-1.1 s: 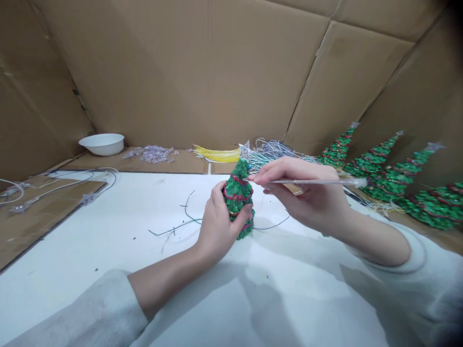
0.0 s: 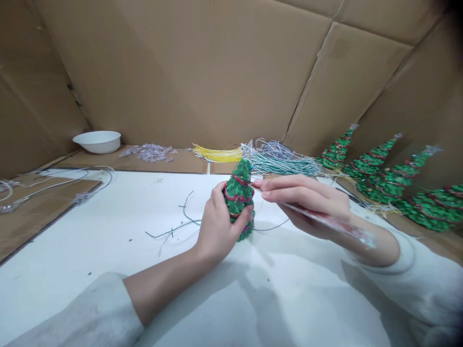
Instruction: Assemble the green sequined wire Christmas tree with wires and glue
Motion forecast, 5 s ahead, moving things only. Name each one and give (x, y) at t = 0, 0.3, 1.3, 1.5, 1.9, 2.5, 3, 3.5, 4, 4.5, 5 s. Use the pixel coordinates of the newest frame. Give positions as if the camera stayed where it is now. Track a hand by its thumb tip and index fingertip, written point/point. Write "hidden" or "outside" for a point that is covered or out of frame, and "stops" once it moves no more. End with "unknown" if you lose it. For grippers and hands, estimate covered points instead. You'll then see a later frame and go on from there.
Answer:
slim metal craft knife: (307, 213) (307, 213) (315, 177) (320, 194) (312, 202) (315, 179) (298, 153) (315, 169) (311, 198) (305, 154) (295, 150)
right hand: (277, 206)/(263, 203) (277, 205)/(261, 203) (277, 183)/(271, 182) (278, 192)/(272, 193) (274, 195)/(267, 199) (270, 185)/(263, 184) (268, 164)/(267, 164) (276, 176)/(273, 174) (269, 191)/(259, 197) (265, 168)/(262, 169) (265, 160)/(264, 161)

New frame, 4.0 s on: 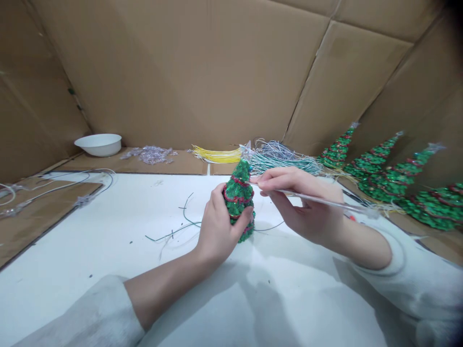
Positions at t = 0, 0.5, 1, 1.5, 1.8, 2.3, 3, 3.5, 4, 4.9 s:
slim metal craft knife: (311, 199) (304, 154) (294, 151) (310, 163) (312, 175) (304, 155) (298, 157) (316, 186) (310, 186) (293, 158)
right hand: (269, 192)/(258, 198) (264, 169)/(261, 170) (264, 160)/(263, 162) (275, 171)/(273, 170) (272, 183)/(269, 179) (264, 171)/(259, 173) (275, 163)/(272, 163) (275, 190)/(272, 183) (269, 189)/(261, 187) (271, 163)/(267, 164)

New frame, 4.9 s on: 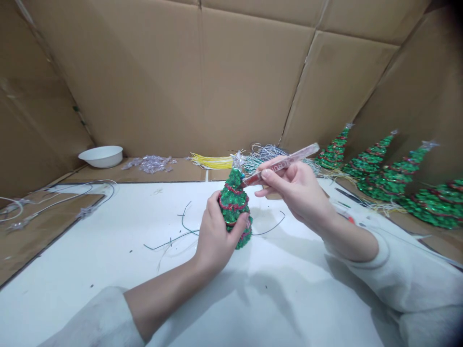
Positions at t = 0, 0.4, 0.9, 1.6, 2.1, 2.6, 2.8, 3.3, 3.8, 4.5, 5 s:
slim metal craft knife: (281, 165) (288, 167) (293, 170) (298, 176) (305, 183) (305, 190) (305, 192) (308, 203) (302, 199) (296, 188) (291, 182)
left hand: (243, 214)/(223, 193) (243, 213)/(224, 193) (230, 203)/(224, 188) (232, 194)/(237, 189) (223, 182)/(227, 184) (230, 184)/(228, 190) (232, 183)/(227, 187) (230, 179)/(228, 185) (232, 190)/(236, 172) (235, 196)/(238, 174) (230, 195)/(230, 184)
right hand: (259, 170)/(257, 171) (266, 173)/(264, 172) (266, 177)/(264, 175) (269, 183)/(265, 179) (275, 185)/(273, 181) (274, 192)/(273, 186) (273, 194)/(272, 189) (271, 202)/(270, 195) (268, 200)/(264, 191) (265, 190)/(265, 182) (268, 182)/(267, 179)

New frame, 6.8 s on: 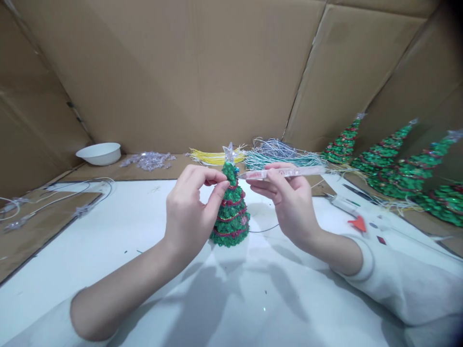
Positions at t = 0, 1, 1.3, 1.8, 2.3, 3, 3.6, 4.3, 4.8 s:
green sequined Christmas tree: (230, 204) (223, 250) (218, 287) (222, 295) (225, 292) (220, 293) (224, 293) (224, 291) (226, 289)
slim metal craft knife: (282, 173) (265, 207) (266, 225) (271, 236) (281, 244) (349, 221) (360, 238) (357, 249) (356, 257)
left hand: (223, 181)/(225, 183) (228, 176)/(231, 177) (227, 192)/(226, 190) (230, 196)/(226, 198) (242, 285)/(243, 206) (251, 297)/(236, 210) (249, 313)/(243, 220) (250, 311)/(241, 224) (251, 304)/(244, 219)
right hand: (270, 170)/(269, 169) (221, 217)/(228, 208) (214, 244)/(230, 237) (222, 261)/(238, 251) (230, 267)/(233, 236) (310, 209)/(308, 196) (299, 239)/(286, 238) (295, 243)/(281, 254) (294, 246)/(278, 254)

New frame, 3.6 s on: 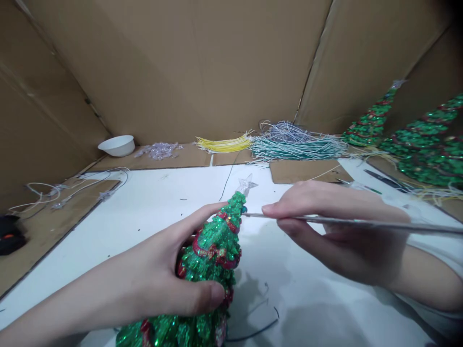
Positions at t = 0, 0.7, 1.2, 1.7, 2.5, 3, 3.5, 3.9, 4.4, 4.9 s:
green sequined Christmas tree: (207, 269) (207, 268) (208, 266) (225, 231) (229, 225) stops
slim metal craft knife: (344, 223) (336, 234) (334, 243) (354, 282) (301, 291) (297, 292) (301, 292) (320, 282) (315, 304) hidden
left hand: (228, 289)/(234, 205) (229, 287)/(232, 208) (231, 280)/(234, 203) (244, 240)/(233, 174) (245, 237)/(228, 182) stops
right hand: (280, 223)/(261, 221) (274, 227)/(252, 236) (272, 230)/(250, 235) (302, 253)/(270, 248) (293, 288)/(262, 268) (298, 290)/(257, 261) (296, 278)/(253, 253) (291, 253)/(252, 236) (283, 254)/(242, 244) (279, 242)/(250, 233)

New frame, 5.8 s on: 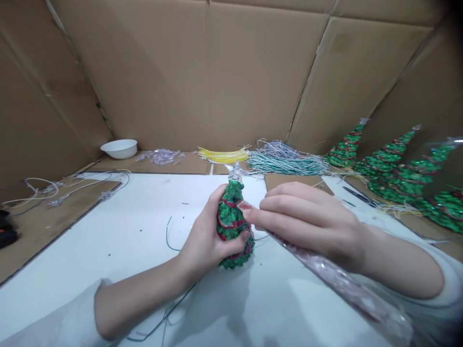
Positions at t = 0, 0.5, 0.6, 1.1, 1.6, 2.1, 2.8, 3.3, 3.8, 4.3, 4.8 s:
green sequined Christmas tree: (233, 221) (234, 221) (234, 221) (234, 221) (233, 218) (209, 194) stops
slim metal craft knife: (313, 261) (338, 234) (332, 233) (317, 247) (315, 176) (280, 194) (270, 210) stops
left hand: (245, 231)/(233, 186) (244, 231)/(231, 186) (245, 232)/(231, 186) (245, 232)/(234, 186) (245, 233)/(230, 187) (222, 203)/(205, 175) (215, 203)/(203, 176) (216, 204)/(196, 170) (205, 186)/(205, 176) (203, 184)/(206, 177) (203, 184)/(201, 168)
right hand: (273, 230)/(249, 229) (275, 218)/(260, 215) (273, 219)/(256, 214) (266, 223)/(249, 219) (303, 172)/(293, 167) (285, 195)/(278, 197) (277, 202)/(278, 205) (275, 200)/(281, 206) (275, 213)/(263, 213) stops

